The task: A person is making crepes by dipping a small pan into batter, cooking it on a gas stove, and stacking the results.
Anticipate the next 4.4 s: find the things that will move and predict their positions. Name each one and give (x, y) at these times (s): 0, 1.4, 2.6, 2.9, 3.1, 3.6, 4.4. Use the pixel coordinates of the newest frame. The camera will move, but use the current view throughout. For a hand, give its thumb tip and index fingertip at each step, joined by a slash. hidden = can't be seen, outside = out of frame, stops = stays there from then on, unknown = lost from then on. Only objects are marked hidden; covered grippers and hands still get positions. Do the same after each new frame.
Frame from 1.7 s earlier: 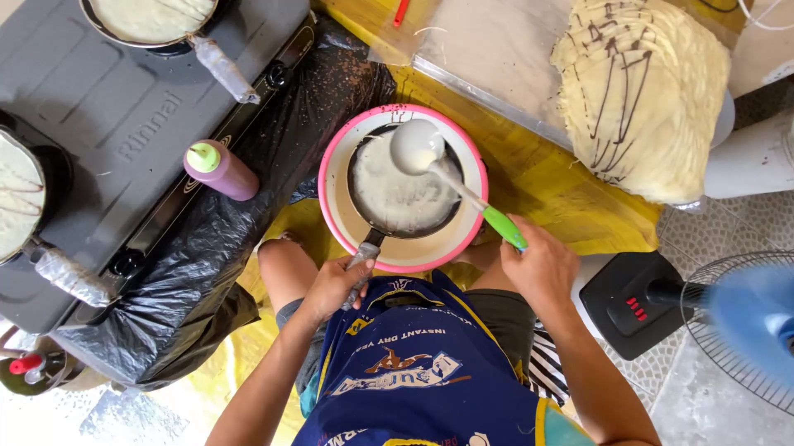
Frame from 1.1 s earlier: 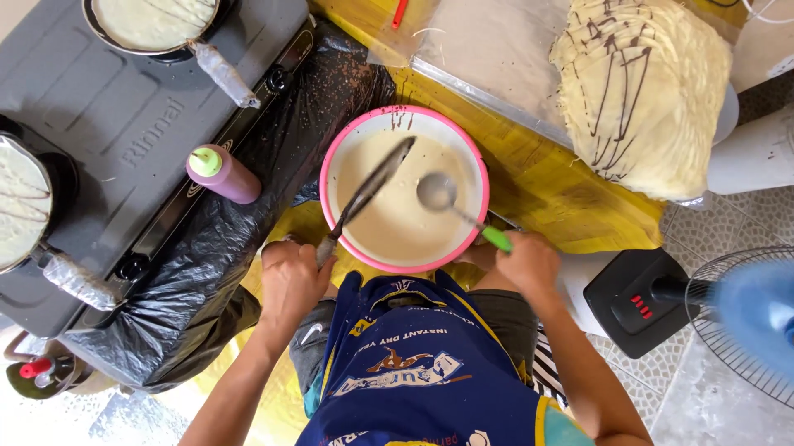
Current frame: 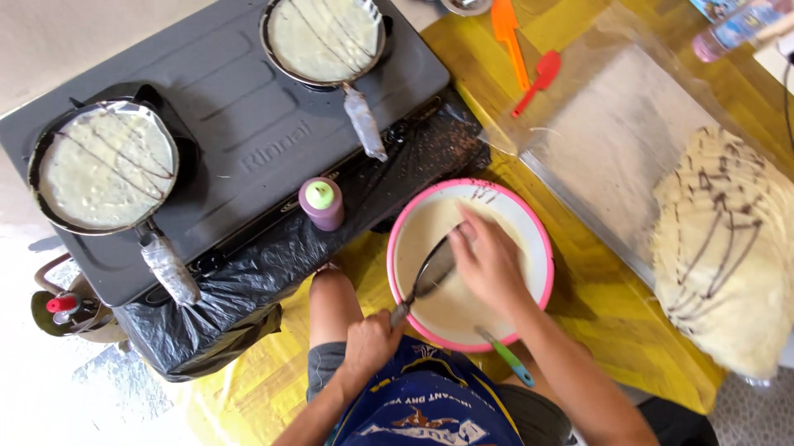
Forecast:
small black frying pan with wrapped handle: (439, 263) (338, 55) stops
small black frying pan with wrapped handle: (324, 32) (730, 256) (255, 203) (220, 258) (277, 257) (468, 288) (235, 236)
purple squeeze bottle with green cap: (323, 204) (323, 204) (331, 197) (334, 195) (368, 217) (513, 349) (366, 206)
left hand: (403, 321)/(386, 327) (309, 122)/(334, 118) (347, 341)/(342, 333) (271, 385)/(274, 390) (293, 379)/(296, 395) (424, 363)/(415, 378) (273, 373)/(282, 378)
right hand: (453, 238)/(459, 205) (683, 369)/(737, 350) (394, 274)/(386, 293) (318, 224)/(341, 176) (361, 231)/(379, 182) (507, 368)/(513, 325) (355, 226)/(377, 184)

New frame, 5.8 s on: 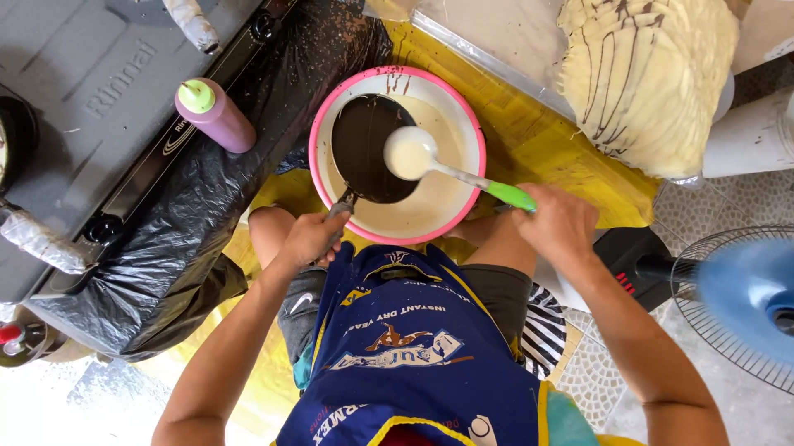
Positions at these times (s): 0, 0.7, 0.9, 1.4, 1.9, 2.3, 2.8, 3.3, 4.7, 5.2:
small black frying pan with wrapped handle: (376, 149) (353, 132) (350, 104) (406, 158) (424, 142) (423, 148) (375, 136) (396, 150) (337, 173) (335, 169)
metal ladle with green handle: (462, 176) (441, 136) (441, 147) (443, 157) (477, 154) (476, 147) (452, 200) (438, 156) (445, 236) (449, 236)
left hand: (345, 216)/(339, 236) (345, 228)/(357, 245) (365, 215)/(374, 229) (378, 207)/(371, 232) (379, 235)/(374, 251) (370, 233)/(366, 253) (334, 237)/(306, 249) (356, 236)/(354, 254) (325, 234)/(322, 238) (312, 212)/(310, 222)
right hand: (518, 212)/(521, 189) (503, 186)/(499, 156) (513, 202)/(508, 176) (484, 205)/(489, 183) (519, 213)/(530, 193) (515, 206)/(527, 189) (486, 232)/(492, 220) (472, 204)/(482, 181) (446, 245)/(451, 235) (92, 239)/(124, 228)

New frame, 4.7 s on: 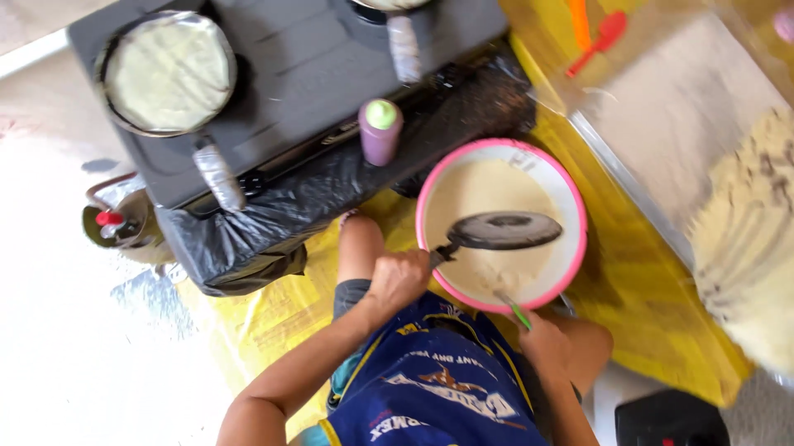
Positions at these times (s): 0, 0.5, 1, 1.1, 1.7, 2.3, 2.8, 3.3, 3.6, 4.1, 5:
small black frying pan with wrapped handle: (504, 230) (512, 229) (269, 57) (188, 37) hidden hidden hidden (201, 69) stops
small black frying pan with wrapped handle: (167, 74) (167, 74) outside outside (650, 217) (764, 245) (490, 95) (236, 169) (340, 192) (508, 245) (171, 177)
purple squeeze bottle with green cap: (380, 131) (380, 131) (380, 131) (380, 131) (380, 131) (380, 131) (380, 131) (389, 132) (432, 182) (558, 317) (369, 143)
left hand: (423, 260)/(418, 262) (414, 234)/(404, 240) (284, 142)/(299, 162) (231, 133)/(250, 154) (245, 223)/(260, 222) (353, 219)/(376, 238) (555, 310)/(544, 272) (296, 309)/(294, 308) (337, 305)/(334, 319) (454, 310)/(442, 321) (262, 319)/(267, 315)
right hand: (514, 318)/(519, 310) (255, 184)/(268, 181) (259, 59)/(232, 75) (361, 75)/(347, 118) (631, 336)/(620, 305) (716, 351)/(779, 339) (551, 256)/(522, 273) (369, 165)/(418, 114) (419, 186)/(439, 142) (531, 322)/(549, 291) (355, 167)/(376, 122)

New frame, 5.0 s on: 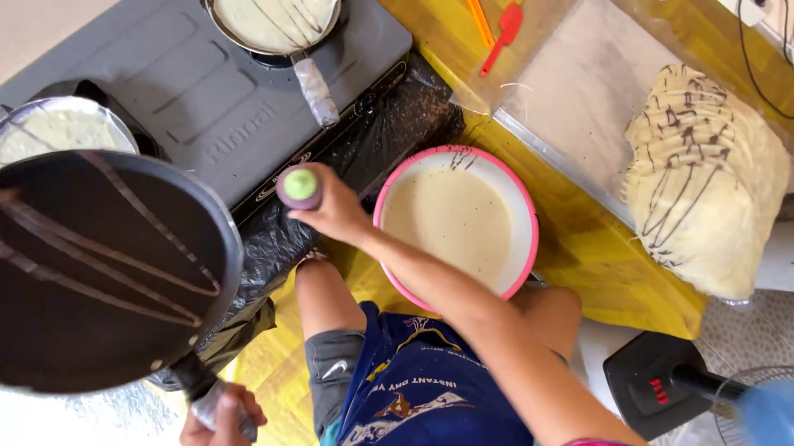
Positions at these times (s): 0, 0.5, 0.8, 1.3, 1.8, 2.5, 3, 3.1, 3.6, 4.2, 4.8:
small black frying pan with wrapped handle: (99, 270) (407, 224) (456, 231) (477, 220) (477, 209) (508, 194) (526, 232) (525, 226) (505, 227) (530, 237) (473, 225)
metal ladle with green handle: (488, 296) (484, 291) (501, 256) (516, 246) (509, 208) (503, 235) (512, 227) (527, 225) (539, 237) (484, 287) (491, 306)
left hand: (232, 398)/(237, 392) (378, 316)/(368, 347) (393, 294)/(367, 309) (399, 262)/(388, 275) (390, 253)/(388, 274) (431, 249)/(435, 273) (435, 284)/(423, 298) (433, 287)/(424, 301) (414, 285)/(402, 297) (395, 280)/(376, 283) (393, 275)/(387, 282)
right hand: (293, 216)/(303, 167) (505, 292)/(509, 294) (539, 272)/(536, 274) (578, 291)/(582, 271) (571, 271)/(573, 244) (563, 293)/(565, 266) (548, 281)/(556, 262) (565, 284)/(575, 265) (576, 290)/(583, 275) (515, 318)/(510, 299) (511, 297)/(530, 306)

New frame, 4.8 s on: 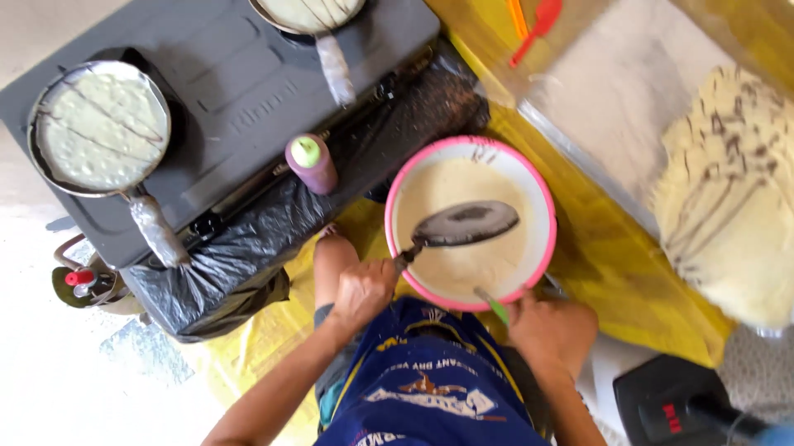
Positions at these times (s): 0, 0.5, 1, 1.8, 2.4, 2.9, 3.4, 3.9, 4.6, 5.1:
small black frying pan with wrapped handle: (308, 7) outside outside (778, 231) (765, 217) (483, 88) (192, 211) (428, 230) (492, 238) (105, 219)
small black frying pan with wrapped handle: (465, 224) (427, 228) outside (318, 35) stops
metal ladle with green handle: (494, 305) (502, 309) (502, 309) (502, 309) (502, 309) (502, 309) (502, 309) (502, 309) (502, 309) (517, 289)
purple squeeze bottle with green cap: (311, 164) (311, 164) (311, 164) (311, 164) (311, 164) (311, 164) (319, 153) (499, 285) (577, 281) (317, 155)
left hand: (393, 265)/(387, 271) (400, 282)/(383, 283) (350, 90)/(355, 109) (396, 234)/(411, 253) (433, 261)/(443, 274) (487, 289)/(472, 237) (271, 337)/(272, 331) (398, 308)/(386, 321) (437, 314)/(424, 322) (238, 345)/(230, 347)
right hand: (513, 299)/(533, 310) (338, 55)/(333, 76) (536, 52)/(496, 55) (651, 332)/(688, 322) (694, 326)/(749, 304) (491, 245)/(459, 246) (306, 186)/(332, 124) (474, 294)/(488, 248) (538, 275)/(576, 255) (309, 182)/(326, 135)

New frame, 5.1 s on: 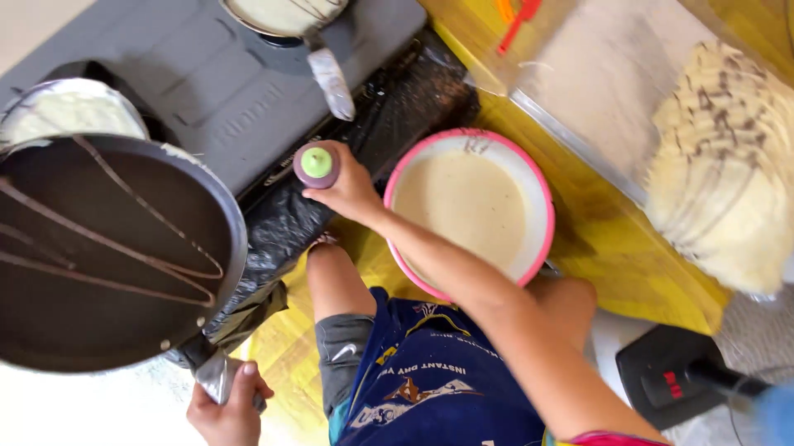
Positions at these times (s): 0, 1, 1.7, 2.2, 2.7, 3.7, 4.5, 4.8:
small black frying pan with wrapped handle: (105, 250) (448, 205) (440, 177) (440, 160) (489, 216) (475, 205) (488, 227) (484, 220)
metal ladle with green handle: (530, 286) (555, 241) (546, 214) (552, 224) (548, 228) (538, 262) (505, 287) (489, 290)
left hand: (249, 367)/(241, 369) (410, 264)/(376, 266) (411, 241)/(400, 260) (430, 261)/(427, 270) (455, 259)/(438, 279) (411, 263)/(384, 266) (405, 270)/(393, 270) (407, 260)/(399, 267)
right hand: (310, 194)/(324, 146) (597, 263)/(598, 267) (582, 264)/(586, 238) (597, 274)/(597, 251) (570, 280)/(578, 256) (562, 301)/(563, 287) (511, 303)/(512, 291) (487, 302)/(494, 283)

